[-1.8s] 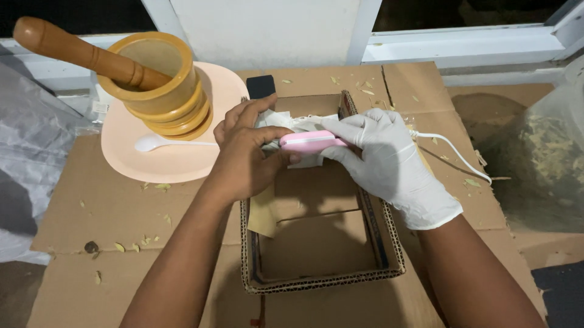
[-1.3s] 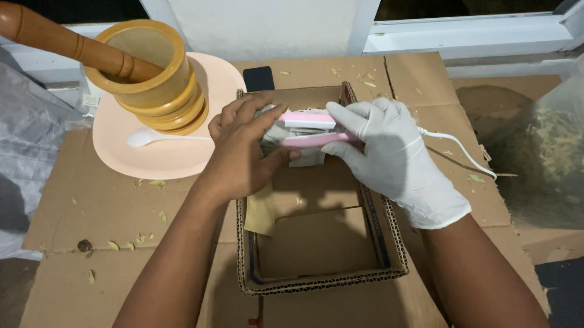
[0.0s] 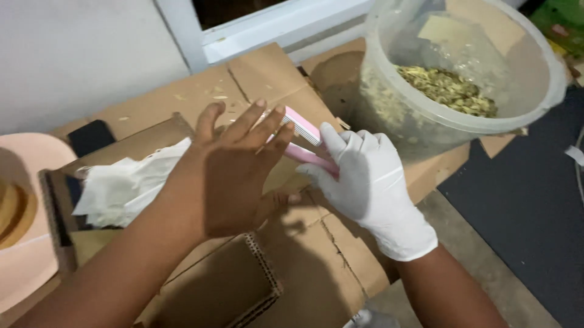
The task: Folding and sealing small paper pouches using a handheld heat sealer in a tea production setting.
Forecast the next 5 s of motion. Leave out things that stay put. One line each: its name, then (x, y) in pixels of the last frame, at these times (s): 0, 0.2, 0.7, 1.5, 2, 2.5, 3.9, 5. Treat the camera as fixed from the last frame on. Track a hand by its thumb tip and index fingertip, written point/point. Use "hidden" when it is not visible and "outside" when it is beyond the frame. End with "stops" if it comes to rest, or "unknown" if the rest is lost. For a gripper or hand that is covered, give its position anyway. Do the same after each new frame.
pink handheld heat sealer: (315, 150) (330, 149) (331, 157) (347, 164) stops
kraft paper pouch: (281, 173) (281, 173) (281, 173) (271, 151) (273, 153) (266, 149) (29, 267) (72, 271)
left hand: (297, 200)/(291, 125) (316, 195)/(306, 133) (295, 181)/(290, 133) (259, 178)/(251, 144) (269, 187)/(246, 120) (246, 133)/(249, 107) (94, 230)/(43, 172) (148, 238)/(116, 205)
right hand: (302, 166)/(332, 152) (315, 159)/(348, 148) (323, 163)/(345, 143) (271, 173)/(286, 141) (281, 170)/(272, 145) (286, 157)/(290, 131) (119, 213)/(101, 181) (119, 231)/(98, 197)

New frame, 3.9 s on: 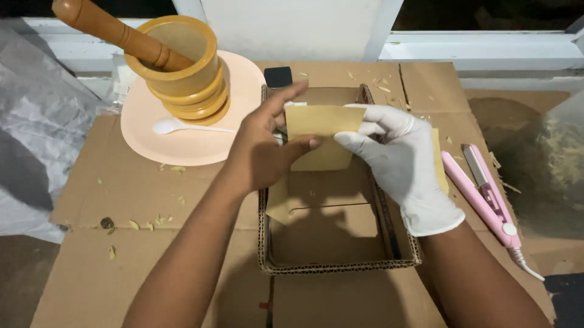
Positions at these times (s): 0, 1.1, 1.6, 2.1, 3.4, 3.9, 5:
kraft paper pouch: (323, 137) (333, 155) (334, 156) (338, 161) (336, 138) (346, 130) (344, 130)
left hand: (319, 140)/(306, 85) (328, 167)/(321, 132) (322, 160)/(309, 151) (331, 168)/(330, 128) (330, 188)/(326, 106) (359, 187)/(321, 86) (334, 184)/(331, 101)
right hand: (339, 137)/(342, 108) (332, 149)/(339, 117) (334, 144)/(342, 110) (335, 147)/(352, 105) (358, 128)/(359, 134) (362, 123)/(359, 131) (334, 146)/(341, 164)

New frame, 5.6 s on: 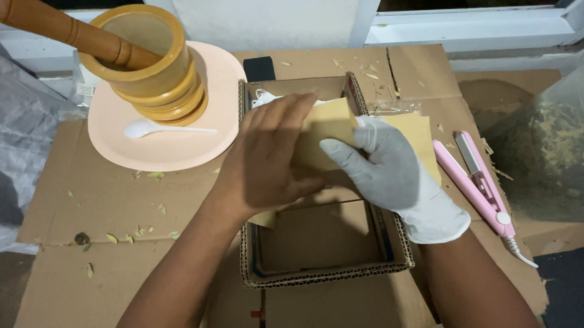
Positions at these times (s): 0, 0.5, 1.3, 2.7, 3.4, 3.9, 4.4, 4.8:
kraft paper pouch: (323, 134) (316, 142) (321, 148) (318, 151) (311, 151) (310, 149) (304, 141) (304, 144)
left hand: (324, 186)/(313, 96) (320, 179)/(319, 111) (314, 185)/(318, 117) (337, 199)/(317, 105) (327, 194)/(310, 112) (331, 185)/(308, 124) (320, 163)/(294, 105) (321, 165)/(298, 126)
right hand: (325, 143)/(320, 152) (325, 142)/(359, 159) (311, 173)/(340, 184) (301, 173)/(347, 182) (294, 177)/(327, 164) (301, 172)/(305, 144) (337, 120)/(328, 115) (331, 133)/(338, 127)

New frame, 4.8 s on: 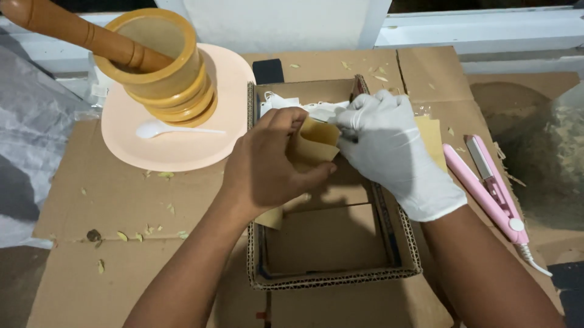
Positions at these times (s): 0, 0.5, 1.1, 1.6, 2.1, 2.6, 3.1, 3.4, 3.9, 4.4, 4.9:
white tea bag with string: (336, 119) (350, 100) (351, 105) (347, 107) (347, 104) (343, 104) (334, 109) (324, 125) (321, 128) hidden hidden
left hand: (330, 166)/(307, 127) (328, 166)/(308, 123) (329, 171)/(309, 118) stops
right hand: (340, 134)/(347, 129) (376, 94)/(383, 68) (346, 123)/(360, 93) (361, 112)/(366, 91) (358, 113)/(361, 91) (357, 120)/(354, 92) (345, 134)/(339, 112) (340, 137)/(340, 103) (336, 144)/(321, 123) (327, 158)/(323, 131) (320, 170)/(324, 131)

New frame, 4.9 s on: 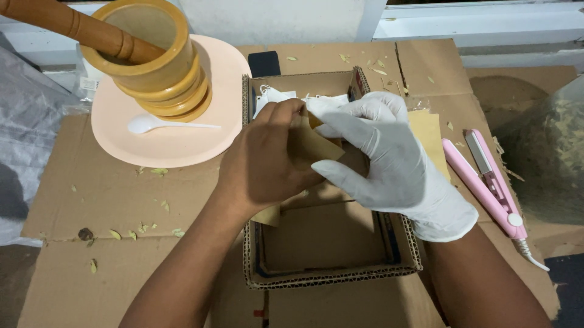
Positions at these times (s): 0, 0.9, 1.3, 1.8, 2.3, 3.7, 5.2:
kraft paper pouch: (312, 143) (312, 148) (316, 145) (316, 144) (307, 143) (309, 138) (333, 121)
left hand: (333, 168)/(306, 109) (320, 165)/(307, 116) (329, 176)/(319, 103) (332, 173)/(309, 100) (327, 167)/(305, 98) (324, 165)/(303, 107) (310, 148)/(302, 95)
right hand: (317, 166)/(321, 126) (316, 174)/(312, 118) (339, 117)/(329, 87) (345, 125)/(341, 75) (326, 148)/(312, 106) (335, 135)/(328, 109) (357, 120)/(360, 84)

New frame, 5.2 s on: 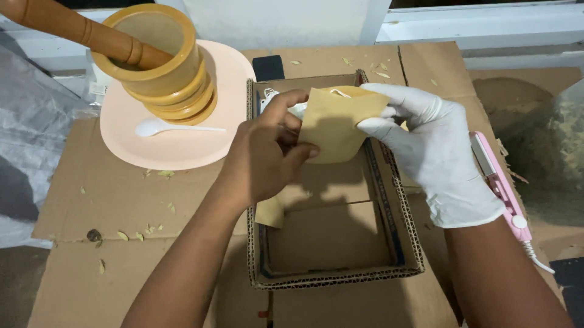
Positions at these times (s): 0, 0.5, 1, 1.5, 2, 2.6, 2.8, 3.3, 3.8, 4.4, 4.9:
kraft paper pouch: (338, 125) (334, 125) (336, 120) (332, 124) (329, 141) (331, 155) (331, 156) (328, 148) (319, 134) (314, 131) (315, 130)
left hand: (315, 152)/(307, 99) (315, 156)/(303, 98) (306, 161)/(304, 99) (307, 165)/(299, 129) (324, 153)/(319, 128) (323, 156)/(303, 165) (325, 166)/(314, 160) (309, 142)/(307, 129) (294, 128)/(294, 118) (290, 121)/(279, 105) (288, 122)/(274, 98)
right hand: (362, 124)/(364, 89) (355, 120)/(360, 89) (359, 119)/(368, 92) (354, 121)/(358, 101) (343, 137)/(346, 124) (332, 150)/(325, 144) (338, 147)/(343, 138) (342, 139)/(347, 127) (347, 124)/(349, 108) (348, 124)/(345, 108) (350, 121)/(346, 118)

